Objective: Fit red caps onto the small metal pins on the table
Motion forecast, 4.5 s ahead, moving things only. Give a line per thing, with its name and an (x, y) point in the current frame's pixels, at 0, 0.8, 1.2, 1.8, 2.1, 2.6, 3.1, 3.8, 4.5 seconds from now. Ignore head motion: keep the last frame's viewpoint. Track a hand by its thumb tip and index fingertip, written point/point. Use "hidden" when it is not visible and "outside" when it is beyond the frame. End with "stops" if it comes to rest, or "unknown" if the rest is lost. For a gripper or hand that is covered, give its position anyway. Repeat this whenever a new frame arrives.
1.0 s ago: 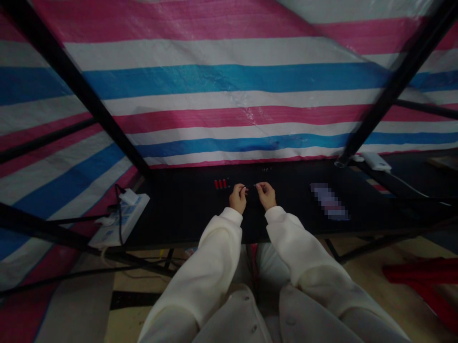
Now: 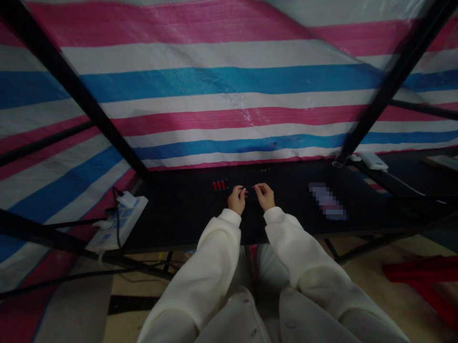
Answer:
small black stick: (253, 187) (253, 187) (252, 188) (257, 186) (258, 186) (246, 187) (232, 182) stops
left hand: (245, 190)/(244, 188) (245, 189)/(245, 186) (252, 193)/(252, 185) (256, 186)/(257, 184) (256, 188)/(256, 187) (243, 187)/(242, 185) (227, 185)/(230, 189) (237, 190)/(238, 195) (242, 192)/(240, 183)
right hand: (257, 186)/(256, 187) (256, 187)/(256, 188) (254, 192)/(255, 184) (257, 191)/(260, 181) (256, 190)/(260, 181) (246, 189)/(245, 187) (233, 186)/(233, 185) (243, 192)/(244, 189) (252, 193)/(250, 192)

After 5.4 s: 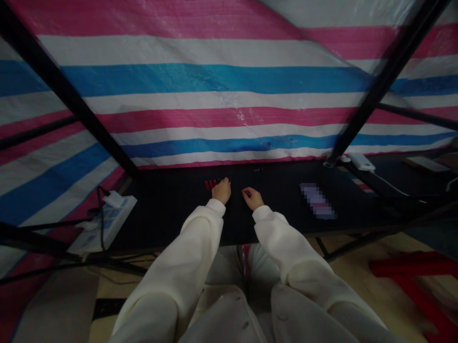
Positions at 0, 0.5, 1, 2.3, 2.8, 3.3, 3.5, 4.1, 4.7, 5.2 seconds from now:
small black stick: (227, 181) (244, 190) (242, 192) (242, 185) (239, 188) (239, 193) (247, 190) (249, 174) stops
left hand: (231, 184)/(230, 183) (244, 190)/(243, 188) (239, 187)/(240, 190) (232, 186)/(232, 192) (238, 189)/(239, 190) (236, 186)/(239, 187) (233, 189)/(236, 193) (234, 193)/(237, 196) stops
right hand: (244, 193)/(242, 192) (251, 182)/(249, 192) (250, 183)/(248, 192) (246, 188)/(246, 187) (239, 195)/(239, 193) (242, 195)/(243, 194) (246, 190)/(248, 191) (247, 175)/(248, 174) stops

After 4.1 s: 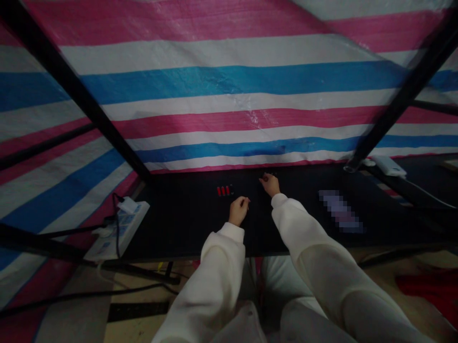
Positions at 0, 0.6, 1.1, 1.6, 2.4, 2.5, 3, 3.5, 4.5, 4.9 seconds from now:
small black stick: (232, 190) (232, 190) (232, 190) (232, 190) (232, 190) (232, 190) (232, 190) (232, 190) (235, 188) (254, 195)
left hand: (248, 199)/(250, 202) (248, 199)/(250, 202) (248, 199)/(250, 202) (248, 199)/(250, 202) (248, 199)/(250, 202) (248, 199)/(250, 202) (248, 199)/(250, 200) (245, 202)/(240, 187) (240, 191)/(242, 189) (251, 192)/(252, 190)
right hand: (261, 179)/(262, 179) (260, 179)/(261, 178) (259, 179)/(261, 178) (260, 179)/(262, 176) (262, 180)/(263, 178) (262, 180)/(263, 178) (261, 186)/(263, 182) (266, 199)/(265, 197) (267, 199)/(265, 199) (269, 188)/(265, 199)

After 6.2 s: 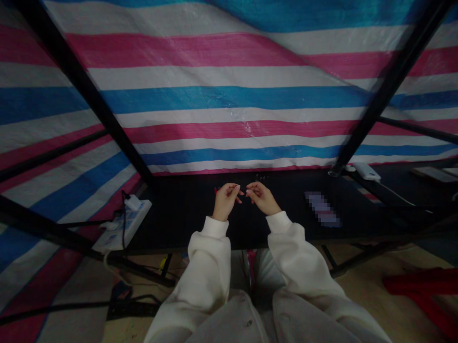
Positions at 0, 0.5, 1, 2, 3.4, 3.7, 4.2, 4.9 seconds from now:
small black stick: (245, 191) (247, 186) (241, 191) (256, 184) stops
left hand: (241, 187)/(239, 187) (234, 187)/(232, 188) (239, 191)/(239, 190) (241, 198)/(243, 201) (241, 198)/(242, 203) (241, 198)/(242, 203) (240, 199)/(242, 203) (230, 194)/(222, 184)
right hand: (247, 192)/(248, 189) (250, 190)/(250, 188) (241, 197)/(241, 196) (255, 186)/(256, 187) (258, 186)/(258, 183) (258, 185)/(258, 184) (257, 187)/(259, 184) (255, 196)/(254, 195)

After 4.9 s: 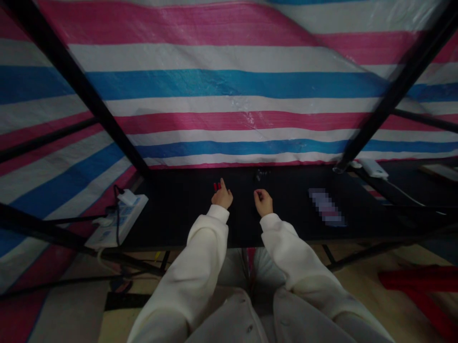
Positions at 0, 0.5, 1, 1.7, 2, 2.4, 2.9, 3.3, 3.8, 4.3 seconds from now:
small red cap: (223, 184) (224, 184) (245, 192) (241, 190) (244, 191) (239, 189) (239, 192) (247, 193) (248, 185) (251, 180)
small metal pin: hidden hidden hidden hidden hidden (246, 193) (255, 189) (263, 192) (260, 183) (260, 180)
left hand: (230, 191)/(222, 179) (228, 187)/(227, 185) (242, 190)/(246, 190) (238, 184)/(240, 188) (242, 187)/(242, 185) (245, 191)/(242, 190) (246, 194)/(242, 194) (253, 196)/(249, 194) (251, 188)/(250, 186) (255, 182)/(253, 181)
right hand: (257, 193)/(256, 192) (256, 193)/(254, 192) (254, 189)/(252, 199) (246, 194)/(247, 191) (249, 193)/(246, 190) (247, 197)/(245, 194) (258, 196)/(258, 194) (263, 192)/(263, 191) (260, 186)/(261, 186) (261, 182)/(261, 183)

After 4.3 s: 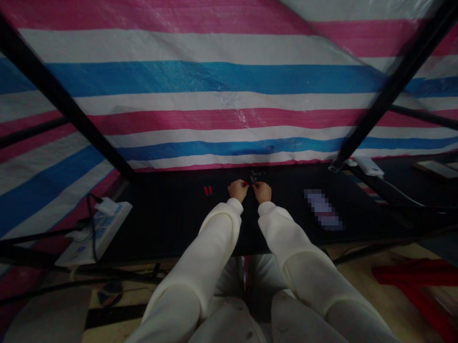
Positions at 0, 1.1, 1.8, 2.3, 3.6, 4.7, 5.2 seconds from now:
small red cap: (210, 191) (210, 191) (235, 199) (232, 200) (225, 199) (246, 186) (247, 187)
small metal pin: hidden hidden hidden (239, 201) (259, 190) (257, 187) (258, 186)
left hand: (248, 186)/(246, 184) (223, 199)/(215, 183) (231, 196)/(234, 197) (226, 200)/(229, 197) (231, 204)/(228, 198) (249, 190)/(247, 189) (253, 189)/(247, 186)
right hand: (255, 185)/(255, 185) (256, 190)/(259, 188) (243, 197)/(242, 202) (237, 200)/(237, 207) (260, 195)/(260, 193) (259, 190)/(259, 188) (258, 190)/(259, 188)

